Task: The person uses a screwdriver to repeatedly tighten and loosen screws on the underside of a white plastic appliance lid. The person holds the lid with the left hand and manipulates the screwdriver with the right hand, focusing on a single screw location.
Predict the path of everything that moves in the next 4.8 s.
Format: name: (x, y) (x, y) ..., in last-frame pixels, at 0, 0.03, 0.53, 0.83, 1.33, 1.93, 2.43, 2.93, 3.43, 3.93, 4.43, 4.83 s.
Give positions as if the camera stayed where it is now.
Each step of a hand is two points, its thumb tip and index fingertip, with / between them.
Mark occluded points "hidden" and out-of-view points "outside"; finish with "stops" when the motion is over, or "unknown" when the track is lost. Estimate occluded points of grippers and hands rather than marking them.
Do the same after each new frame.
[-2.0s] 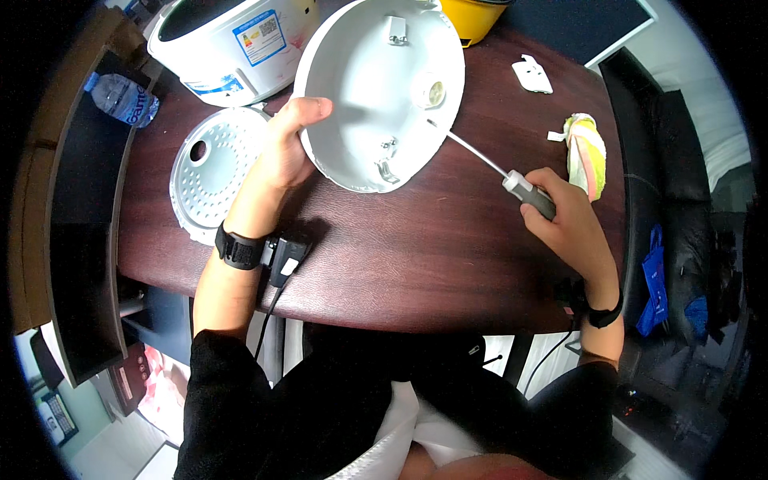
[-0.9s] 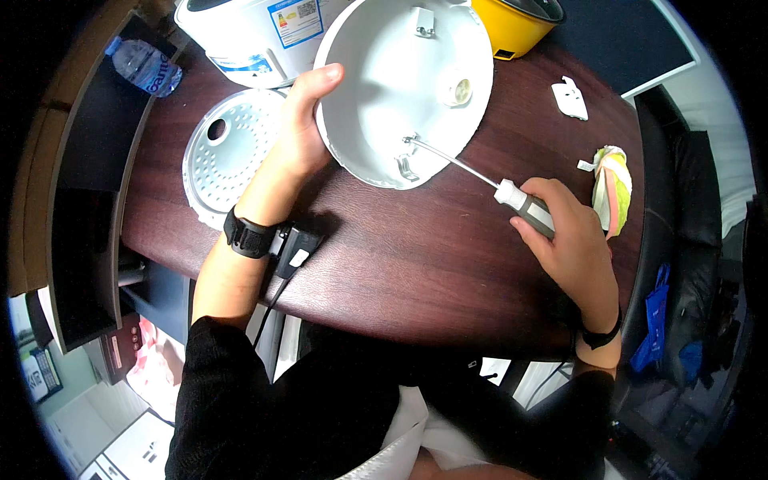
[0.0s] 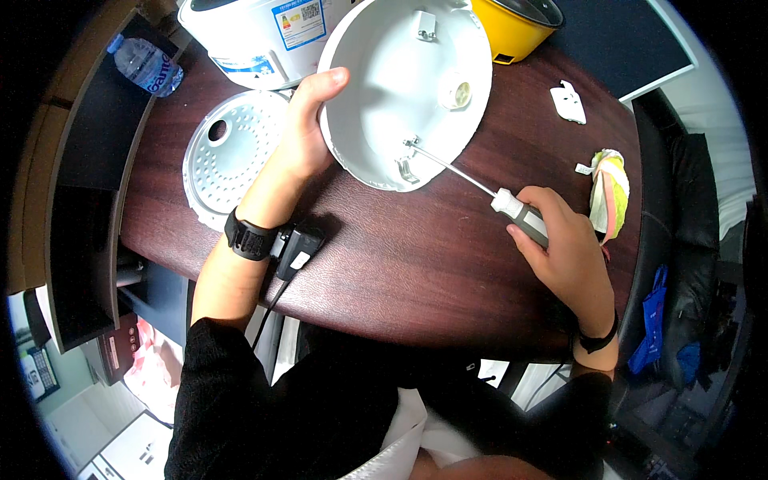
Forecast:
screwdriver with gray and white handle: (494, 196) (495, 196) (468, 225) (494, 204) (493, 200) (486, 208) (494, 198) (492, 201) (496, 198) (500, 195) (487, 208) (478, 209)
left hand: (340, 66)/(374, 58) (339, 66)/(374, 59) (358, 81)/(388, 72) (352, 80)/(390, 73) (351, 80)/(389, 77) (357, 90)/(387, 72) (357, 89)/(384, 70) (355, 89)/(379, 70) (352, 88)/(380, 79) (352, 86)/(385, 80) (367, 96)/(393, 69) (359, 93)/(387, 68)
right hand: (516, 230)/(526, 201) (515, 230)/(526, 201) (478, 255)/(465, 262) (506, 225)/(514, 221) (510, 218)/(515, 210) (495, 228)/(502, 236) (503, 218)/(508, 225) (501, 216)/(510, 213) (505, 218)/(516, 202) (509, 217)/(522, 198) (494, 219)/(496, 231) (488, 215)/(483, 237)

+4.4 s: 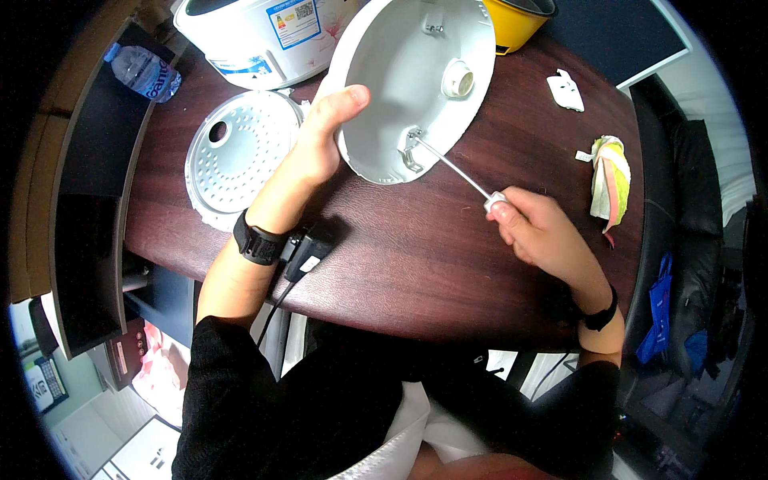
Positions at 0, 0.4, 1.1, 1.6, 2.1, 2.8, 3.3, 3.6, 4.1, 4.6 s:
white plastic appliance lid: (412, 84) (406, 82) (410, 83) (412, 87) (410, 81) (407, 85) (407, 83) (405, 84) (389, 73) (407, 75)
left hand: (361, 89)/(387, 63) (354, 87)/(381, 62) (364, 90)/(382, 60) (364, 93)/(388, 54) (359, 86)/(385, 57) (357, 76)/(380, 61) (356, 80)/(379, 66) (355, 79)/(380, 63) (331, 86)/(359, 64) (365, 96)/(380, 60)
right hand: (495, 207)/(498, 219) (489, 203)/(485, 225) (488, 207)/(481, 234) (494, 200)/(508, 191) (490, 197)/(475, 232) (490, 200)/(493, 211) (492, 196)/(503, 210) (492, 207)/(508, 207) (492, 202)/(491, 218) (496, 189)/(474, 217)

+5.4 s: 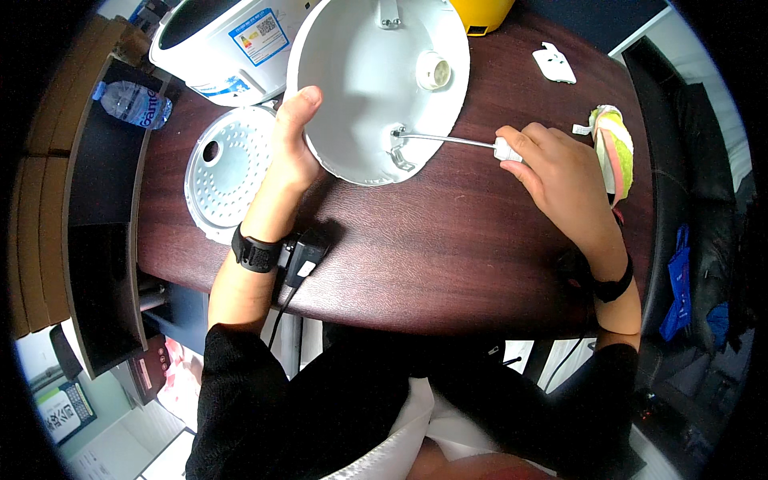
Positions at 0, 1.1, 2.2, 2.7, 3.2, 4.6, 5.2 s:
white plastic appliance lid: (379, 82) (371, 76) (377, 76) (376, 79) (376, 80) (374, 66) (353, 63)
screwdriver with gray and white handle: (492, 145) (464, 185) (470, 184) (484, 153) (475, 181) (498, 150) (491, 162)
left hand: (305, 87)/(339, 72) (309, 86)/(337, 62) (313, 82)/(341, 60) (302, 76)/(341, 59) (310, 78)/(344, 61) (277, 76)/(315, 50) (262, 83)/(307, 46)
right hand: (505, 166)/(507, 134) (481, 182)/(463, 213) (481, 187)/(477, 208) (494, 173)/(501, 148) (481, 195)/(486, 202) (512, 170)/(509, 159) (512, 189)/(511, 161)

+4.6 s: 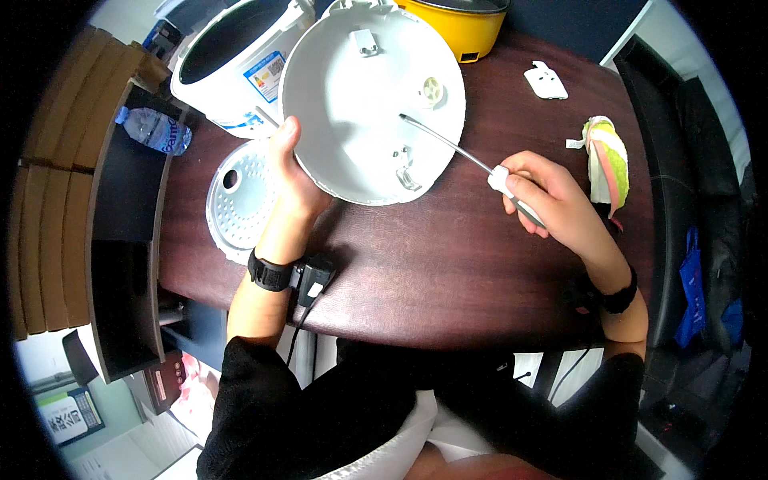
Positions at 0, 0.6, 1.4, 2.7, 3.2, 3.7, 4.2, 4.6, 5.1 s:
white plastic appliance lid: (373, 102) (354, 101) (353, 110) (384, 126) (382, 119) (380, 124) (378, 123) (375, 116) (366, 110)
screwdriver with gray and white handle: (490, 172) (483, 184) (475, 193) (478, 186) (479, 182) (476, 184) (465, 204) (469, 204) (460, 213)
left hand: (289, 115)/(321, 88) (277, 122)/(314, 85) (278, 128)/(317, 87) (296, 111)/(328, 96) (337, 145)/(363, 107) (333, 129)/(358, 94) (335, 125)/(359, 90) (347, 126)/(363, 97) (348, 137)/(355, 96)
right hand: (504, 189)/(501, 180) (503, 207)/(501, 181) (486, 214)/(494, 195) (491, 204)/(493, 177) (491, 201)/(494, 175) (487, 203)/(489, 178) (474, 219)/(477, 210) (479, 210)/(478, 230) (470, 212)/(464, 244)

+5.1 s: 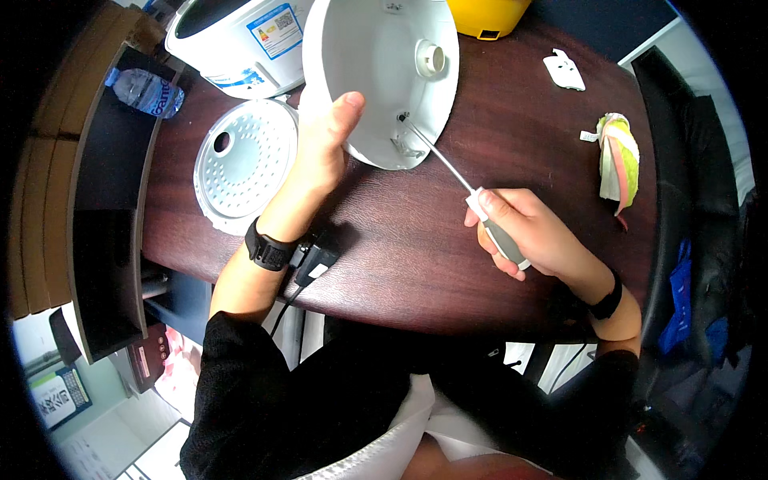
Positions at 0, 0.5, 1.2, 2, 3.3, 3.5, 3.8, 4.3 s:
white plastic appliance lid: (382, 71) (380, 69) (375, 80) (360, 64) (365, 67) (366, 68) (358, 71) (356, 72)
screwdriver with gray and white handle: (472, 192) (485, 172) (481, 180) (500, 170) (486, 182) (484, 184) (477, 192) (483, 192)
left hand: (361, 96)/(368, 56) (342, 73)/(364, 44) (329, 74)/(361, 42) (279, 77)/(316, 52) (295, 101)/(320, 71) (299, 104)/(320, 72) (315, 114)/(326, 78) (340, 145)/(335, 93)
right hand: (483, 191)/(472, 224) (491, 188)/(498, 198) (489, 192)/(497, 201) (518, 179)/(518, 191) unknown

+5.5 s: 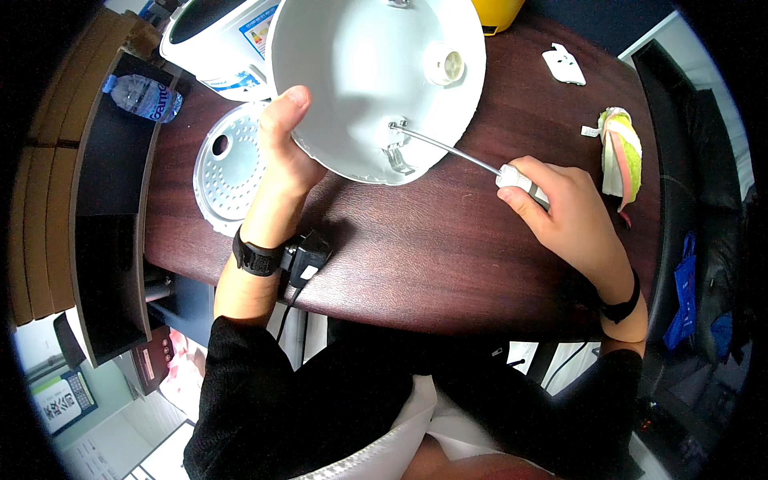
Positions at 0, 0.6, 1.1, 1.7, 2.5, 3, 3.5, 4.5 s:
white plastic appliance lid: (377, 79) (373, 80) (379, 81) (399, 107) (396, 100) (378, 66) (344, 58) (368, 71)
screwdriver with gray and white handle: (497, 173) (474, 189) (490, 172) (492, 177) (481, 198) (465, 194) (450, 197) (469, 184)
left hand: (293, 76)/(335, 56) (322, 85)/(358, 59) (314, 66)/(350, 53) (336, 74)/(378, 65) (347, 76)/(393, 77) (334, 77)/(358, 37) (284, 107)/(335, 43) (300, 60)/(337, 35)
right hand: (503, 191)/(518, 183) (481, 197)/(485, 222) (495, 195)/(508, 185) (501, 199)/(515, 174) (487, 214)/(494, 211) (477, 200)/(470, 233) (456, 201)/(462, 240) (479, 198)/(498, 208)

